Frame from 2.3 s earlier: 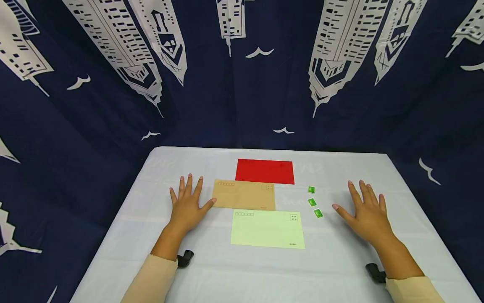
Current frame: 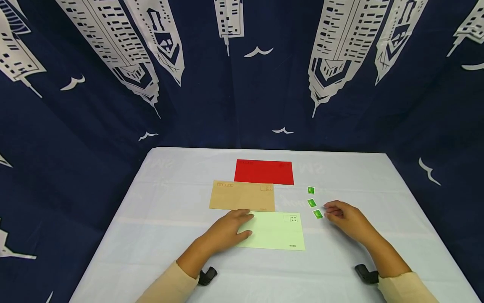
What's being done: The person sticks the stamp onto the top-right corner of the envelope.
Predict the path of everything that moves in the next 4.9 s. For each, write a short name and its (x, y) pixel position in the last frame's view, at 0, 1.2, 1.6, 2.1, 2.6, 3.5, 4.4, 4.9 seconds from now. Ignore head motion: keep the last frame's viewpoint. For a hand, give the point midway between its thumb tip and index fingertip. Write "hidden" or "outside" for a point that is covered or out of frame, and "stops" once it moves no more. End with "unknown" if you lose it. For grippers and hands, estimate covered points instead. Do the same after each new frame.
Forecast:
green postage stamp: (318, 215) (318, 215) (317, 214) (317, 215) (318, 214) (314, 212) (303, 213) (297, 216)
left hand: (257, 224) (260, 234) unknown
right hand: (330, 211) (326, 213) (326, 213) (326, 213) (328, 212) (323, 212) (312, 215) (306, 217)

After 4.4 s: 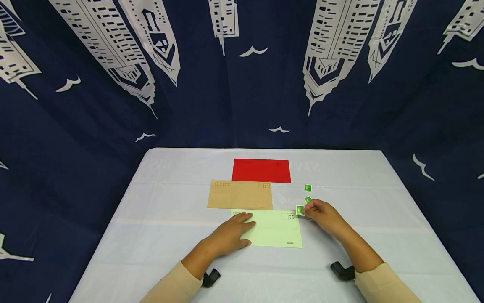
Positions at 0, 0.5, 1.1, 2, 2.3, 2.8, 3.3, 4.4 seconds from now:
green postage stamp: (300, 210) (294, 214) (291, 215) (286, 216) stops
right hand: (308, 212) (303, 215) (299, 215) stops

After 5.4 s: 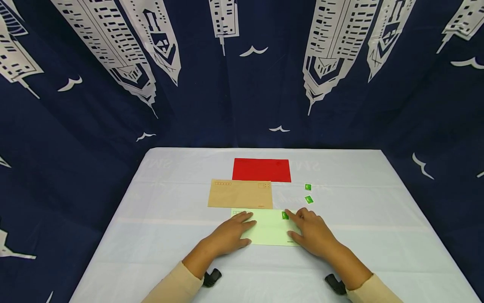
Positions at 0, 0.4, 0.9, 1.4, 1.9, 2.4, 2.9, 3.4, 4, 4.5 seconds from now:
right hand: (292, 223) (292, 224) (292, 225) (292, 224) (296, 217) (305, 208) (308, 206) (315, 201) (318, 201) (319, 202)

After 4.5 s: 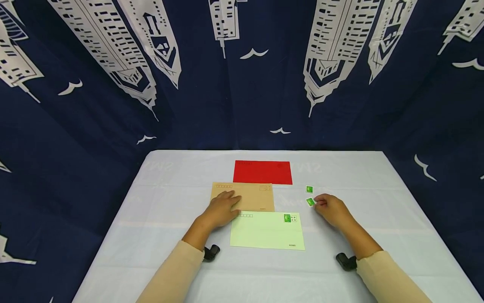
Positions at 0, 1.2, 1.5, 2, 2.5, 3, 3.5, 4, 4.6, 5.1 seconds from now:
green postage stamp: (310, 202) (310, 202) (310, 202) (310, 203) (311, 202) (310, 199) (305, 194) (297, 189) (286, 189) (279, 188)
right hand: (320, 204) (319, 202) (319, 203) (320, 203) (320, 202) (319, 201) (313, 195) (305, 191) (293, 189) (287, 189)

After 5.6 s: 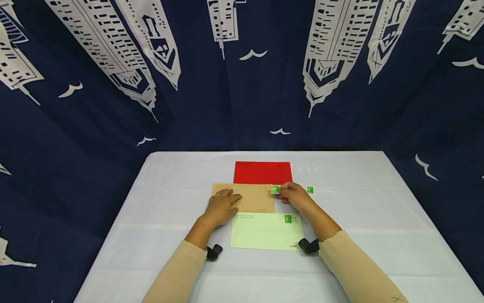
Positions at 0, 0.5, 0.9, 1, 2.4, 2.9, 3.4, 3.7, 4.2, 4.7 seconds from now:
green postage stamp: (275, 189) (272, 189) (271, 189) (271, 188) (265, 187) stops
right hand: (284, 191) (281, 191) (279, 189) (279, 189) (274, 188) stops

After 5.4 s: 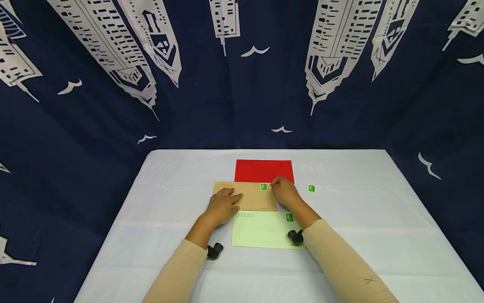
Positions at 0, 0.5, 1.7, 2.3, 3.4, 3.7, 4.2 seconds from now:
left hand: (246, 201) (246, 201) (246, 201) (246, 201) (248, 193) (250, 187) (252, 179)
right hand: (278, 185) (276, 187) (273, 192) (273, 192) (280, 182) (287, 179) (299, 175)

